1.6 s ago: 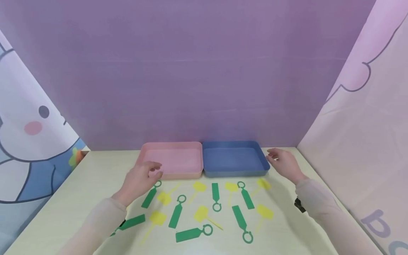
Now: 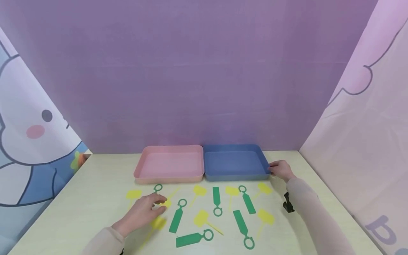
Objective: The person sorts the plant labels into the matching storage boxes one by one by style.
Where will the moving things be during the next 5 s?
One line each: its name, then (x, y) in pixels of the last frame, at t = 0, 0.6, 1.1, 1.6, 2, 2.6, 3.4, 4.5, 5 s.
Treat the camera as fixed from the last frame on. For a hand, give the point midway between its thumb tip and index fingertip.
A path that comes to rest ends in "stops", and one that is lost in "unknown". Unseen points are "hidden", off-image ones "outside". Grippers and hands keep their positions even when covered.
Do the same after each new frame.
yellow T-shaped plant label: (133, 196) (133, 196) (133, 196) (133, 196) (134, 195) (138, 199) (138, 200) (166, 190) (184, 179)
left hand: (165, 205) (156, 203) (128, 201) (129, 209) (125, 206) (124, 205) (124, 207) (153, 196) (173, 184)

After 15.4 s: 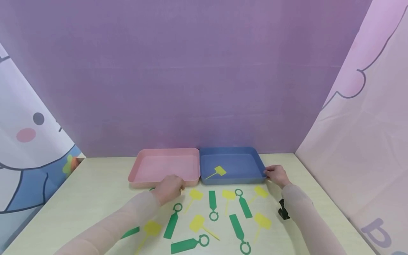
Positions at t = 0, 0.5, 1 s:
left hand: (180, 190) (199, 182) (216, 171)

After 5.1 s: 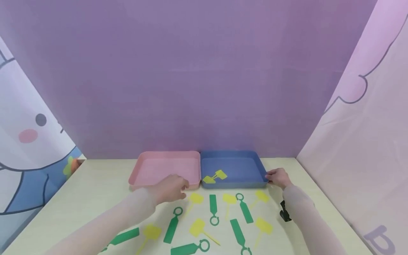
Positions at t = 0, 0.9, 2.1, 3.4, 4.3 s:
yellow T-shaped plant label: (152, 233) (152, 233) (151, 232) (151, 234) (159, 223)
left hand: (186, 194) (144, 242) (140, 246) (140, 247) (144, 231)

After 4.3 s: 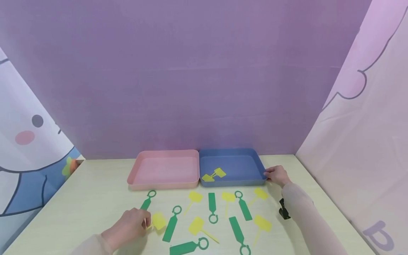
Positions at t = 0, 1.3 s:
yellow T-shaped plant label: (157, 222) (195, 185)
left hand: (143, 230) (184, 190)

